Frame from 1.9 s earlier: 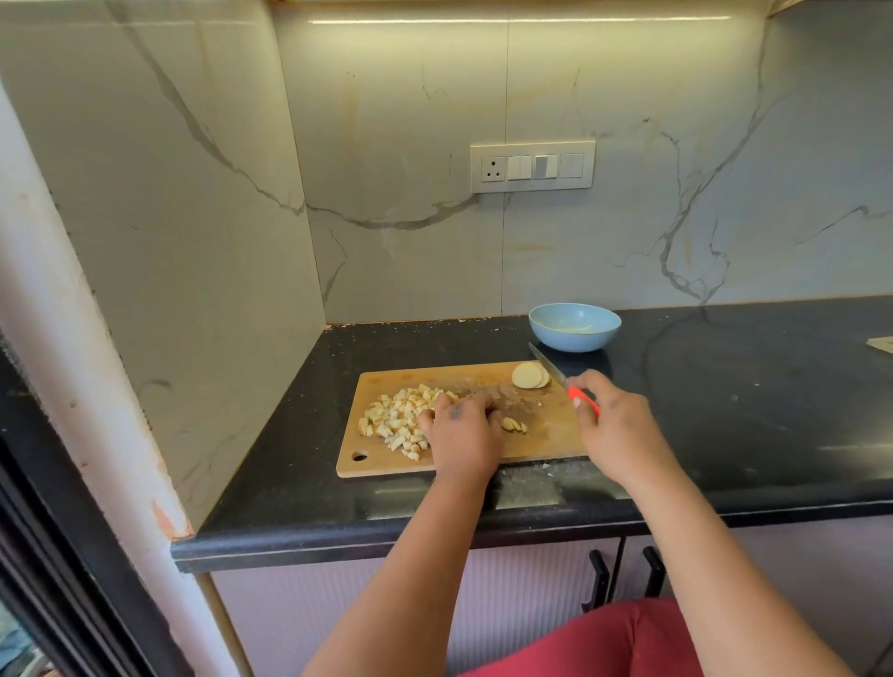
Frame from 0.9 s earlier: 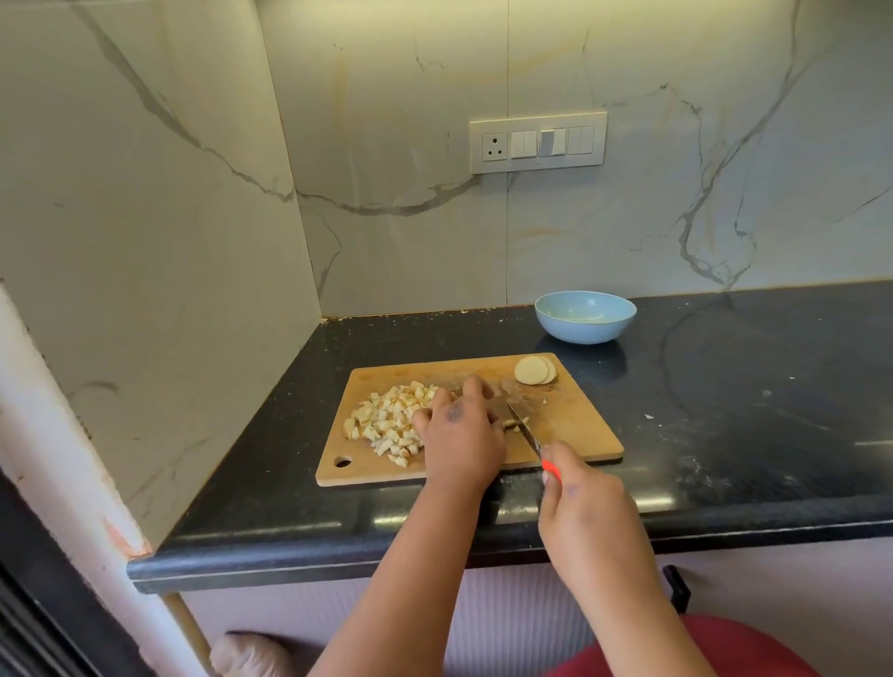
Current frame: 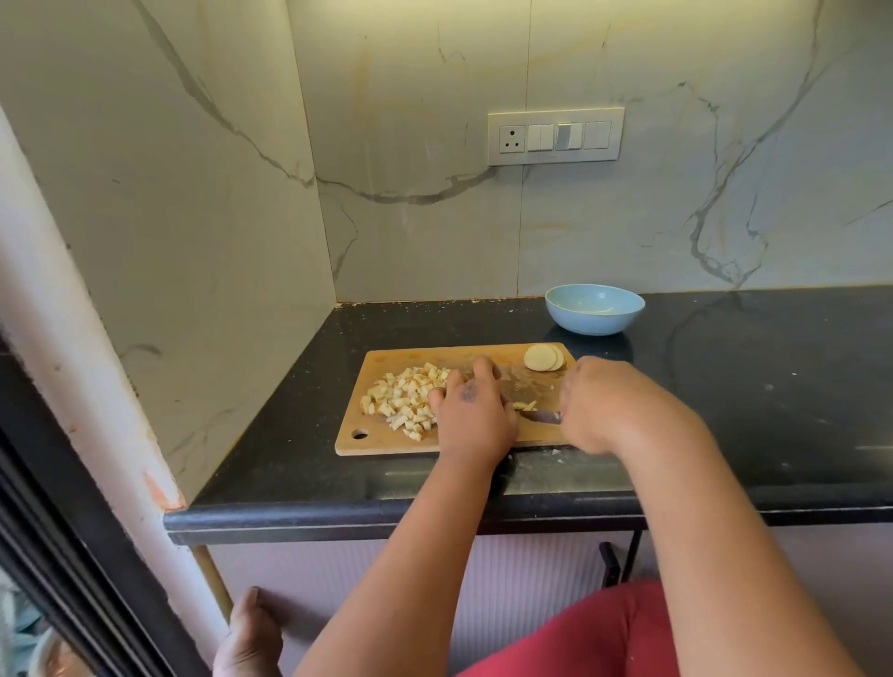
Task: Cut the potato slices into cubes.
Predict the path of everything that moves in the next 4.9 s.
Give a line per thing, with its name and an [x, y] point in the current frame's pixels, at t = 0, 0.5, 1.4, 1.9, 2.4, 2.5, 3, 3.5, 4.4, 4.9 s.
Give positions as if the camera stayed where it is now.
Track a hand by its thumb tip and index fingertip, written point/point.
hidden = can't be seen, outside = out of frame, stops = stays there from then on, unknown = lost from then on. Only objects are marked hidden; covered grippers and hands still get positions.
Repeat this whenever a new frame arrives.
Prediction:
knife with orange handle: [554, 417] [563, 365] [565, 368] [565, 369] [566, 368] [566, 368] [565, 368] [532, 430] [573, 429] [540, 391]
small bunch of potato pieces: [522, 406] [522, 407] [529, 406] [531, 408] [531, 408] [531, 408] [527, 406] [504, 413] [494, 410] [461, 386]
left hand: [501, 393]/[495, 372] [484, 388]/[491, 376] [512, 386]/[520, 388] [512, 391]/[516, 395] [472, 363]/[487, 359] [469, 368]/[491, 355] [522, 396]/[523, 394] [493, 399]/[484, 371] [491, 394]/[478, 369] [479, 381]/[442, 343]
right hand: [578, 421]/[566, 403] [572, 377]/[563, 370] [576, 382]/[569, 370] [573, 384]/[568, 370] [574, 384]/[569, 370] [575, 383]/[570, 370] [575, 385]/[569, 371] [540, 441]/[530, 433] [582, 430]/[575, 431] [550, 397]/[541, 389]

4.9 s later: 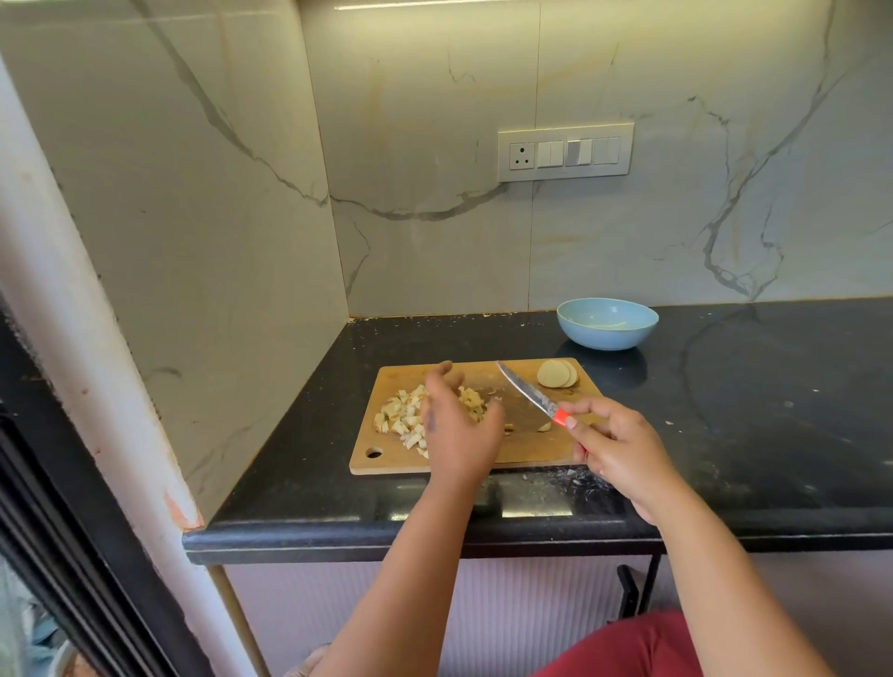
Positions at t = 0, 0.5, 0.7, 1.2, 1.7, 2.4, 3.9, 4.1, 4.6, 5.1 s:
knife with orange handle: [554, 410] [554, 402] [560, 400] [573, 389] [581, 387] [574, 404] [580, 446] [569, 405] [558, 385] [555, 390]
left hand: [493, 399]/[455, 362] [523, 385]/[481, 354] [500, 389]/[471, 353] [521, 419]/[519, 416] [500, 371]/[504, 370] [515, 416]/[513, 409] [501, 412]/[499, 390] [502, 411]/[492, 368] [495, 407]/[477, 366] [496, 400]/[499, 402]
right hand: [564, 416]/[554, 409] [570, 411]/[557, 400] [574, 408]/[561, 398] [582, 395]/[576, 388] [591, 395]/[584, 387] [585, 420]/[572, 408] [587, 445]/[578, 449] [581, 412]/[569, 408] [567, 400]/[558, 389] [565, 404]/[555, 395]

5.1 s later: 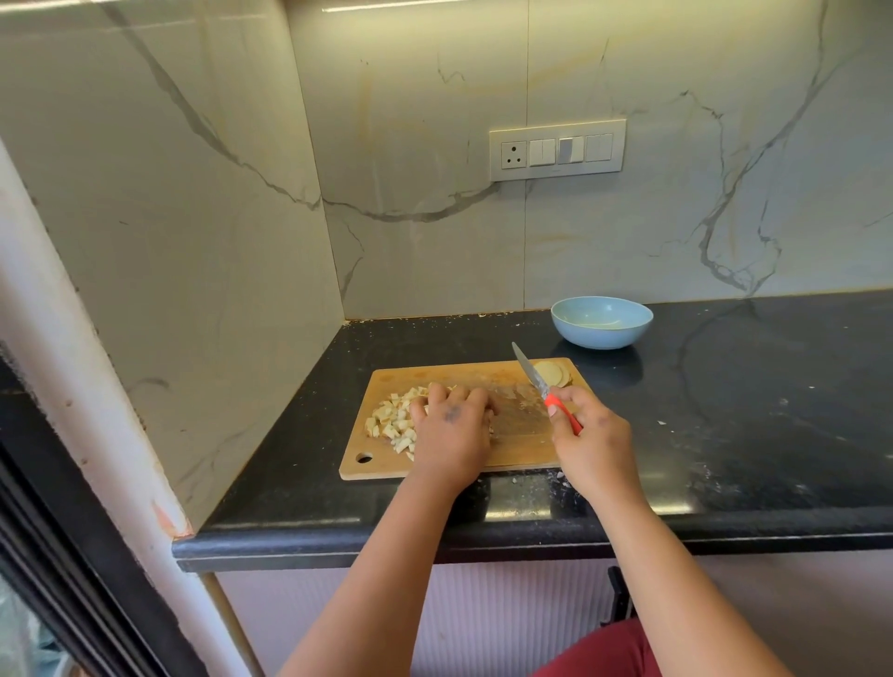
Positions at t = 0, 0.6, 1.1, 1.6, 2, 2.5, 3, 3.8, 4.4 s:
knife with orange handle: [546, 392] [545, 390] [549, 389] [605, 378] [604, 384] [607, 380] [606, 381] [601, 382] [599, 386]
stack of large potato slices: [551, 374] [551, 374] [551, 374] [551, 374] [551, 374] [547, 371] [518, 383] [513, 366] [514, 426]
left hand: [487, 403]/[490, 405] [504, 410]/[497, 398] [459, 374]/[467, 360] [439, 390]/[459, 340] [537, 377]/[529, 348] [564, 372]/[556, 360] [534, 374]/[515, 363] [525, 363]/[520, 353] [476, 389]/[485, 361]
right hand: [556, 407]/[545, 397] [555, 406]/[546, 397] [558, 403]/[547, 393] [615, 390]/[605, 381] [615, 391]/[605, 383] [619, 391]/[609, 382] [616, 393]/[608, 381] [609, 395]/[604, 381] [611, 398]/[603, 385]

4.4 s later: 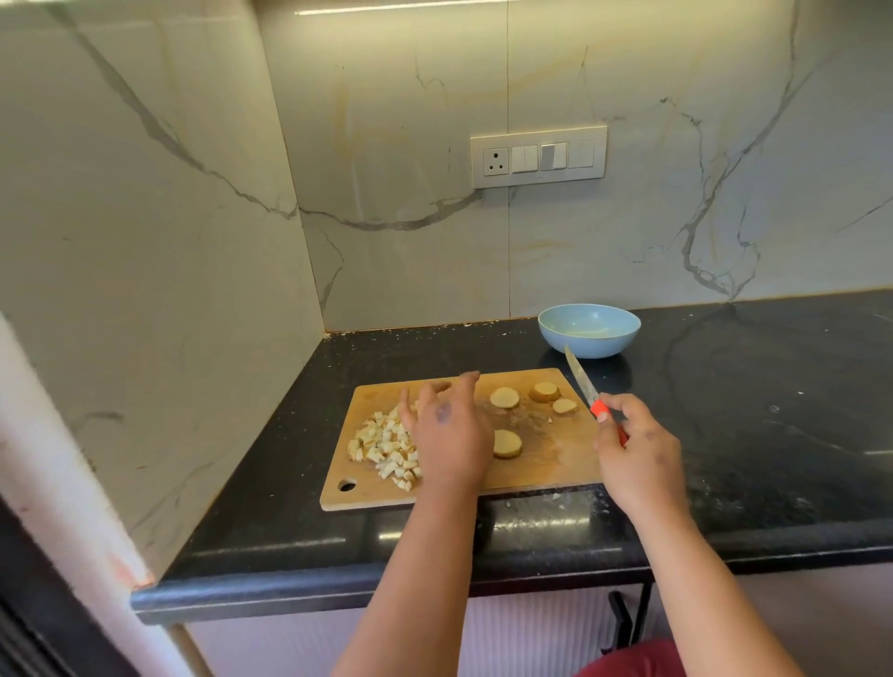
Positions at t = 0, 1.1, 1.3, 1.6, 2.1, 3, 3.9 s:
knife with orange handle: [593, 399] [585, 442] [574, 458] [564, 464] [547, 467] [566, 474] [536, 468]
left hand: [465, 406]/[474, 376] [517, 446]/[501, 414] [518, 445]/[506, 409] [521, 444]/[504, 414] [523, 445]/[501, 422] [524, 449]/[504, 432] [521, 450]/[502, 433]
right hand: [606, 412]/[596, 398] [602, 465]/[591, 447] [591, 461]/[580, 458] [579, 469]/[568, 465] [569, 487]/[551, 467] [578, 480]/[570, 459] [566, 490]/[545, 484]

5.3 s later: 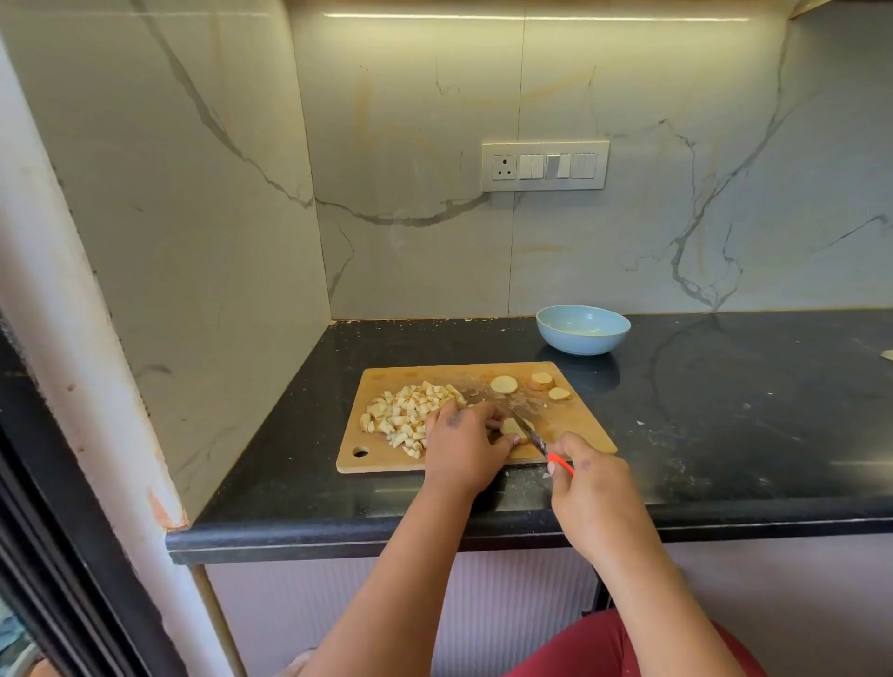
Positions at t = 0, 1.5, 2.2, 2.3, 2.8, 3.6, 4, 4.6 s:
knife with orange handle: [543, 448] [539, 453] [526, 442] [537, 449] [560, 441] [526, 445] [551, 454] [576, 392]
right hand: [554, 454]/[547, 456] [550, 467]/[542, 461] [547, 458]/[531, 456] [566, 473]/[543, 463] [573, 451]/[558, 446] [540, 453]/[525, 442] [574, 469]/[558, 460] [584, 405]/[576, 402]

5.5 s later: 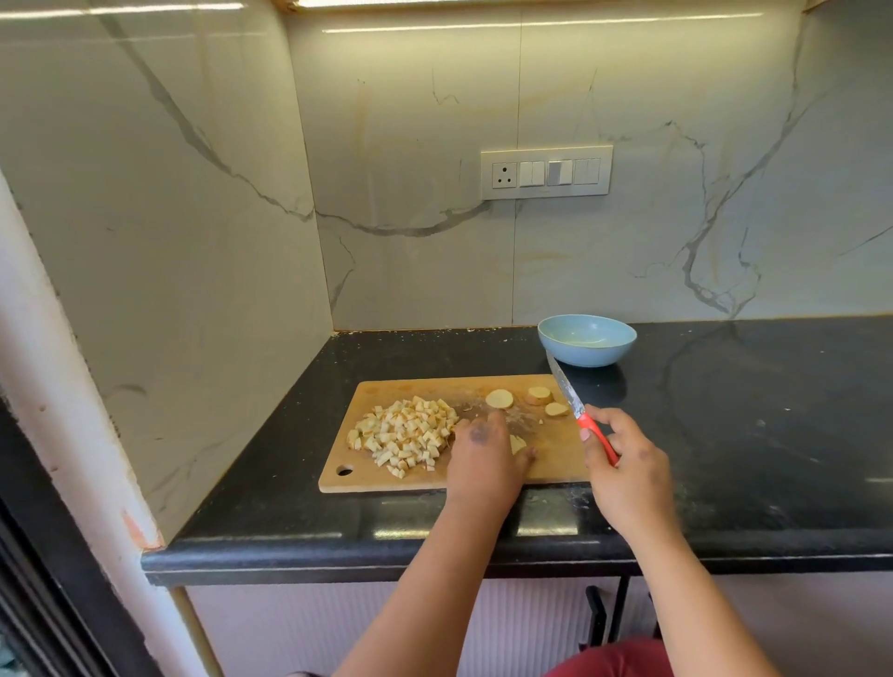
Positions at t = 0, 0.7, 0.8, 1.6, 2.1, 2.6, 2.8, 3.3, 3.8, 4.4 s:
knife with orange handle: [579, 410] [581, 409] [582, 409] [573, 426] [562, 450] [562, 470] [551, 472] [560, 466] stops
left hand: [534, 438]/[498, 415] [534, 436]/[514, 417] [530, 453]/[521, 427] [520, 460]/[509, 443] [469, 421]/[479, 401] [513, 455]/[500, 426] [518, 456]/[507, 442] [515, 451]/[517, 446] [523, 471]/[520, 466] [520, 460]/[513, 456]
right hand: [586, 430]/[581, 415] [590, 429]/[584, 413] [590, 429]/[584, 413] [582, 442]/[575, 429] [572, 466]/[562, 456] [570, 481]/[560, 476] [558, 484]/[547, 478] [571, 478]/[561, 465] [573, 475]/[563, 460] [577, 473]/[566, 457]

